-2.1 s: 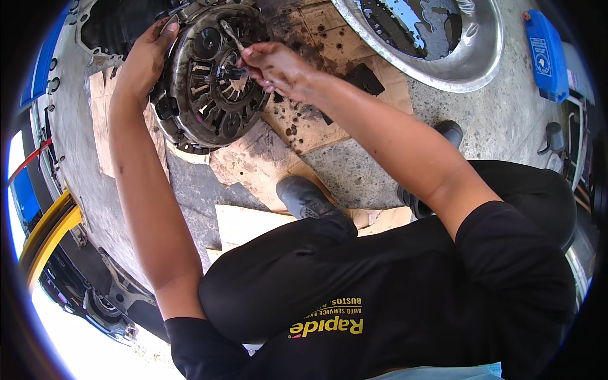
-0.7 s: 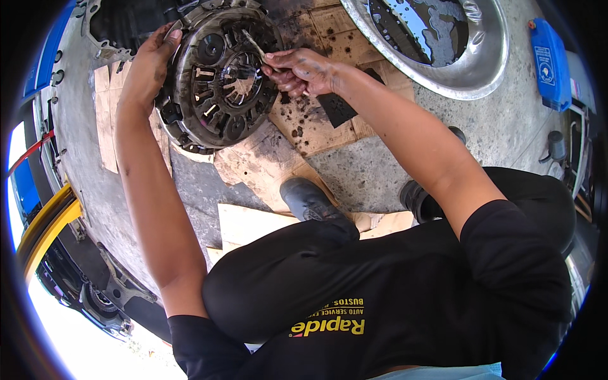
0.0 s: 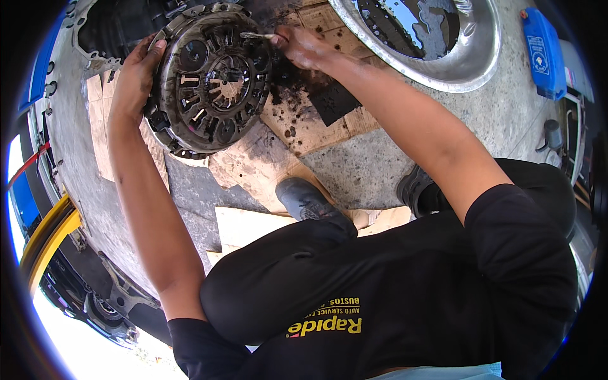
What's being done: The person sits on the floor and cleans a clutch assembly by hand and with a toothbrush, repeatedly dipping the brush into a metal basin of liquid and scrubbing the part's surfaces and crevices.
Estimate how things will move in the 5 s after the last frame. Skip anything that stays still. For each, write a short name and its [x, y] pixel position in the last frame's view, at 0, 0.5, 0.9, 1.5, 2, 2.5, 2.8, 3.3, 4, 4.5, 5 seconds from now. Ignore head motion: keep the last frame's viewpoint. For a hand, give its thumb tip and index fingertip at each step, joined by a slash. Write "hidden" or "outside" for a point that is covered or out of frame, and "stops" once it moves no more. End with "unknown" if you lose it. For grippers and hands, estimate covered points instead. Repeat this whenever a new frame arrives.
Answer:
round metal clutch pressure plate: [210, 80] [210, 81] [209, 82] [214, 81] [208, 80] [205, 93] [205, 97] [211, 91] [215, 90] [227, 86] [232, 81]
toothbrush: [266, 37] [270, 41] [270, 66] [271, 38] [283, 69] [272, 75] [276, 85] [278, 98] [274, 89] [273, 94] [286, 104]
left hand: [164, 39]/[170, 36] [163, 40]/[169, 37] [161, 44]/[167, 39] [168, 37]/[172, 31] [156, 48]/[159, 43] [148, 74]/[149, 64] [147, 76]/[146, 65] [159, 58]/[159, 49] [178, 35]/[182, 29] [200, 12]/[194, 14] [208, 10]/[202, 12]
right hand: [263, 53]/[267, 66] [278, 45]/[283, 58] [272, 65]/[281, 79] [273, 13]/[274, 8] [287, 65]/[294, 74] [273, 70]/[282, 70] [278, 85]/[291, 92] [280, 96]/[290, 100] [279, 87]/[289, 86] [278, 95]/[285, 95] [294, 107]/[298, 108]

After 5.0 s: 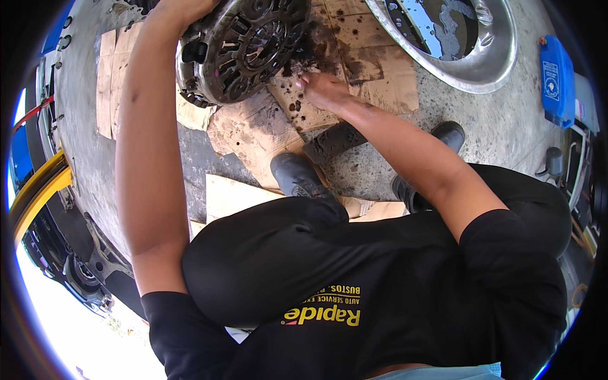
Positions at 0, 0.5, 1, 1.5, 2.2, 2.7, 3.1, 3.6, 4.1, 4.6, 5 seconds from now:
round metal clutch pressure plate: [244, 45] [239, 42] [239, 39] [241, 37] [243, 45] [250, 35] [268, 33] [277, 32] [280, 25] [255, 40] [254, 43]
toothbrush: [293, 83] [260, 70] [247, 57] [257, 57] [229, 24] [236, 10] [265, 3] outside outside outside [228, 4]
right hand: [299, 86]/[303, 88] [264, 66]/[266, 51] [258, 53]/[265, 46] [271, 47]/[279, 31] [253, 12]/outside outside outside outside outside outside outside

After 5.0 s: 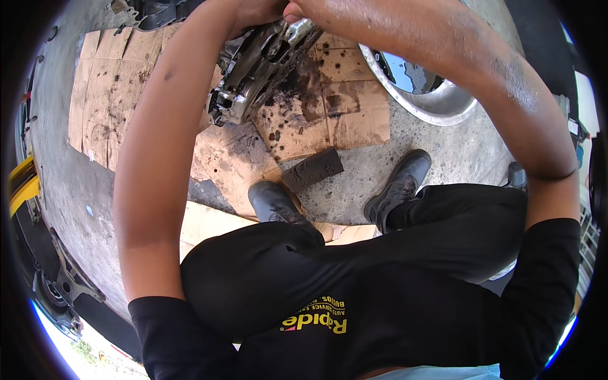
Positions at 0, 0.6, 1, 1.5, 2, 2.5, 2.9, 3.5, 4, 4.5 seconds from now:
round metal clutch pressure plate: [262, 66] [262, 61] [264, 53] [255, 55] [233, 60] [236, 62] [238, 62] [253, 66] [305, 141] [195, 306]
toothbrush: [283, 30] [282, 24] [288, 40] [345, 64] [305, 100] [328, 96] stops
black sandpaper sheet: [313, 169] [313, 169] [313, 169] [313, 169] [313, 169] [312, 167] [389, 36] [416, 38] stops
left hand: [320, 0]/outside [288, 5]/[298, 7] outside [289, 7]/outside [205, 29]/[214, 14] [219, 39]/[220, 18] [218, 33]/[218, 30] [228, 67]/[244, 70] [327, 186]/[300, 145] [255, 353]/[219, 302]
right hand: outside outside [314, 37]/[335, 34] [360, 55]/[373, 49] [318, 106]/[323, 103] [308, 174]/[293, 163] [385, 45]/[383, 25] [453, 8]/outside [548, 263]/[546, 259] [561, 291]/[557, 282]

